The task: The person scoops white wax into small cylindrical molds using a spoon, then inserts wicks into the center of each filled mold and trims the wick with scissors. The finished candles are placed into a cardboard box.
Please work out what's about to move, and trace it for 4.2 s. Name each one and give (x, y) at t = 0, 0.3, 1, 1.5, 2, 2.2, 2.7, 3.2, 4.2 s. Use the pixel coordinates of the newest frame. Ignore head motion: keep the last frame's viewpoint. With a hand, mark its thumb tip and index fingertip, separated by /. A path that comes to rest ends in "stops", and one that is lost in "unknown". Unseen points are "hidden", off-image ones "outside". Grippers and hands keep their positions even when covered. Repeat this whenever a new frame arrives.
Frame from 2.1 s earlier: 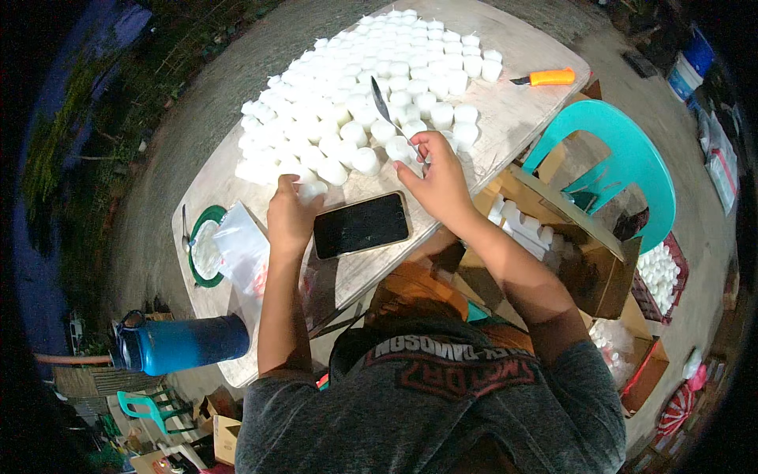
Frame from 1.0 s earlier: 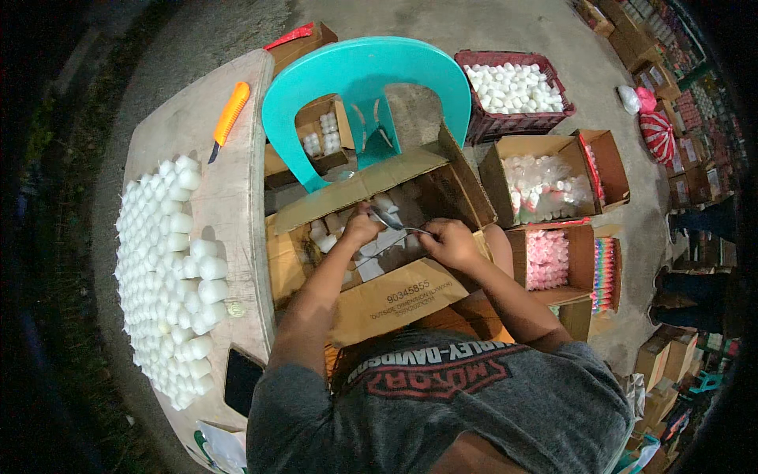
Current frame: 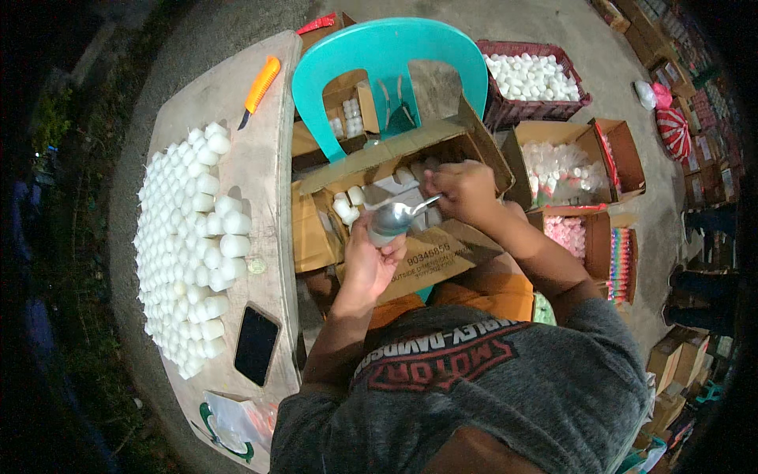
metal spoon: (415, 209) (461, 170) (402, 212) (468, 172) (430, 201) (410, 188) (400, 212) (405, 210) (490, 170)
left hand: (363, 211)/(384, 216) (364, 209)/(383, 210) (369, 211)/(380, 217) (411, 179)/(401, 172) (404, 188)/(391, 173) (401, 199)/(382, 187) (401, 226)/(390, 210) (406, 218)/(392, 210) (429, 194)/(419, 179)
right hand: (434, 188)/(434, 188) (424, 186)/(428, 185) (422, 188)/(425, 186) (466, 171)/(482, 184) (451, 205)/(458, 205) (435, 187)/(447, 190) (427, 195)/(429, 193) (430, 202)/(434, 200) (489, 182)/(498, 186)

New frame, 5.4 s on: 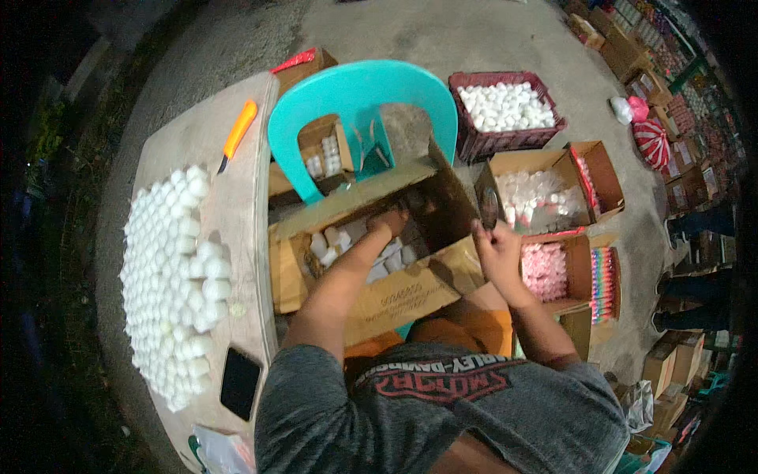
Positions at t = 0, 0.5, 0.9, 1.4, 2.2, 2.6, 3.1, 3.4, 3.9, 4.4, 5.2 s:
metal spoon: (490, 218) (489, 230) (491, 228) (482, 235) (456, 231) (467, 233) (487, 239) (410, 264) (334, 236) (205, 356) (181, 349)
small white candle: hidden (403, 230) (391, 234) (392, 234) (395, 233) (364, 270) (364, 278) (366, 280) (330, 299) (213, 376) hidden
small white candle: hidden hidden hidden hidden (409, 227) (383, 260) (382, 268) (372, 274) (353, 286) (217, 339) hidden
left hand: (404, 216)/(394, 220) (409, 202)/(416, 217) (397, 196)/(415, 213) (417, 265)/(404, 252) (412, 239)/(401, 220) (387, 273)/(370, 251) (386, 281)/(371, 257) (393, 279)/(376, 255) (349, 308)/(329, 276) (223, 376)/(200, 375) (203, 357)/(192, 355)
right hand: (476, 227)/(489, 241) (481, 237)/(493, 246) (483, 238)/(492, 243) (478, 240)/(487, 249) (480, 226)/(494, 236) (469, 223)/(471, 211) (459, 232)/(463, 233) (447, 247)/(453, 248) (334, 263)/(337, 275) (226, 341)/(207, 330) (216, 363)/(199, 339)

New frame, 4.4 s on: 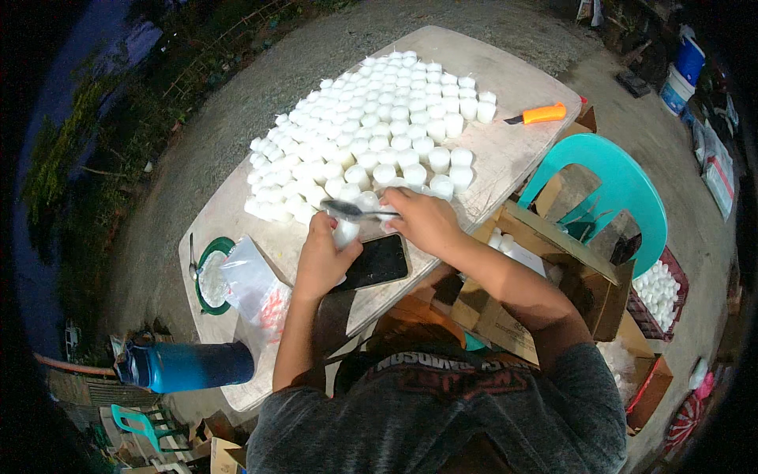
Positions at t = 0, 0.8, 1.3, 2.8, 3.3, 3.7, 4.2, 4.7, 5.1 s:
metal spoon: (361, 213) (355, 189) (356, 222) (563, 281) (555, 308) (557, 310) (565, 311) (555, 310) (554, 309)
small white candle: hidden hidden hidden hidden hidden hidden (546, 277) (542, 303) (537, 300)
left hand: (355, 242)/(334, 219) (362, 213)/(352, 201) (335, 228)/(333, 187) (494, 445)/(475, 438) (470, 411)/(474, 404) (500, 248)/(502, 232) (545, 286)/(551, 268) (545, 318)/(549, 302) (543, 319)/(545, 302)
right hand: (394, 225)/(392, 202) (373, 231)/(381, 201) (382, 233)/(382, 209) (551, 301)/(547, 301) (549, 323)/(548, 323) (559, 329)/(563, 325) (561, 328)/(564, 327) (564, 332)/(569, 323) (577, 319)/(579, 319)

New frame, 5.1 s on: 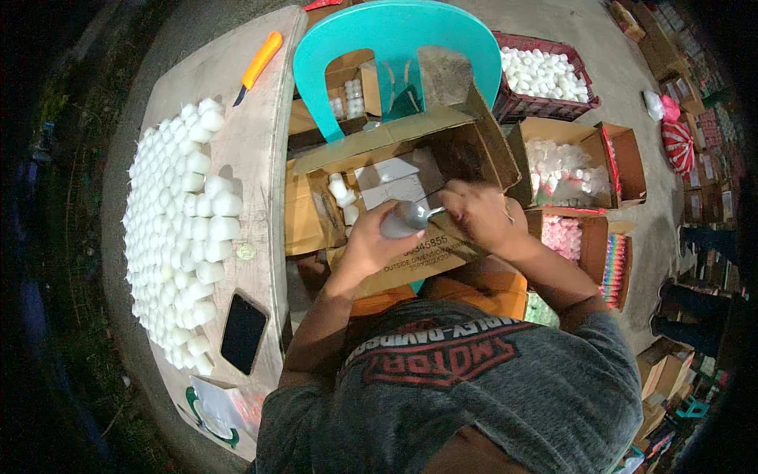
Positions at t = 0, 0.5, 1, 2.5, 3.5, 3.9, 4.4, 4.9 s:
metal spoon: (426, 212) (449, 191) (479, 171) (449, 186) (402, 213) (440, 152) (542, 135) (430, 209)
small white candle: hidden hidden (381, 177) hidden (345, 211) (357, 212) (363, 207) (372, 203)
small white candle: hidden hidden hidden hidden (367, 230) (395, 220) (392, 223) (398, 229)
left hand: (422, 234)/(412, 215) (387, 196)/(381, 188) (391, 189)/(382, 172) (344, 208)/(338, 205) (385, 237)/(363, 212) (404, 231)/(385, 209) (402, 233)/(380, 210) (407, 239)/(387, 210)
right hand: (462, 198)/(463, 196) (465, 203)/(471, 196) (487, 185)/(494, 177) (462, 196)/(467, 189) (446, 208)/(438, 200) (428, 188)/(422, 188) (466, 164)/(465, 174) (453, 195)/(451, 191)

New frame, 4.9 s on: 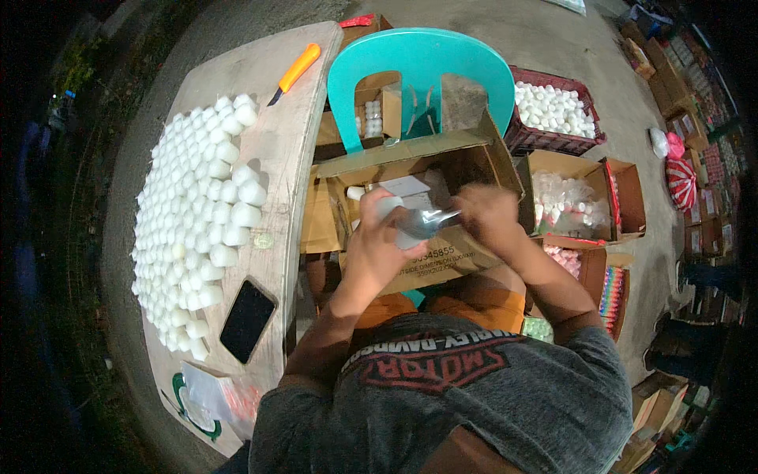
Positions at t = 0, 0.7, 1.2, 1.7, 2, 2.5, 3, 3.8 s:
metal spoon: (441, 219) (253, 270) (201, 328) (204, 332) (188, 306) (202, 237) (351, 156) (426, 211)
small white candle: (388, 209) (252, 287) (222, 329) (205, 355) (196, 360) (202, 354) (204, 354) hidden
small white candle: (410, 235) (292, 298) (208, 323) (200, 321) (202, 319) (202, 319) (202, 319) hidden
left hand: (417, 245)/(402, 216) (295, 311)/(263, 284) (217, 352)/(204, 342) (214, 356)/(194, 354) (211, 359)/(188, 357) (214, 356)/(191, 356) (216, 355)/(193, 351) (380, 229)/(375, 225)
right hand: (462, 209)/(461, 204) (294, 301)/(278, 291) (217, 328)/(203, 311) (213, 320)/(206, 313) (199, 303)/(194, 295) (210, 247)/(212, 237) (356, 175)/(361, 168) (440, 218)/(442, 212)

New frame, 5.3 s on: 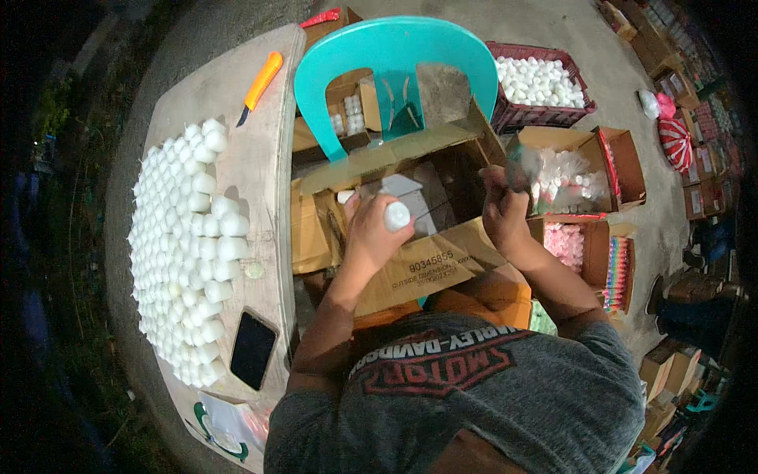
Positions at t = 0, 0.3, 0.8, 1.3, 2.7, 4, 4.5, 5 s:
metal spoon: (514, 175) (484, 160) (473, 213) (483, 197) (475, 195) (451, 206) (455, 179) (496, 210)
small white candle: (346, 197) (346, 197) (368, 192) (415, 188) (384, 208) (402, 236) (408, 247) (408, 246)
small white candle: hidden hidden hidden hidden hidden (427, 229) (444, 224) (431, 231)
left hand: (412, 224)/(397, 205) (410, 204)/(407, 195) (369, 200)/(362, 185) (419, 204)/(414, 172) (390, 219)/(383, 211) (424, 246)/(413, 215) (433, 253)/(418, 213) (434, 249)/(420, 217)
right hand: (484, 184)/(481, 173) (490, 191)/(479, 177) (503, 221)/(491, 208) (501, 214)/(492, 204) (497, 200)/(486, 189) (504, 199)/(492, 189) (437, 226)/(439, 215) (490, 199)/(498, 205)

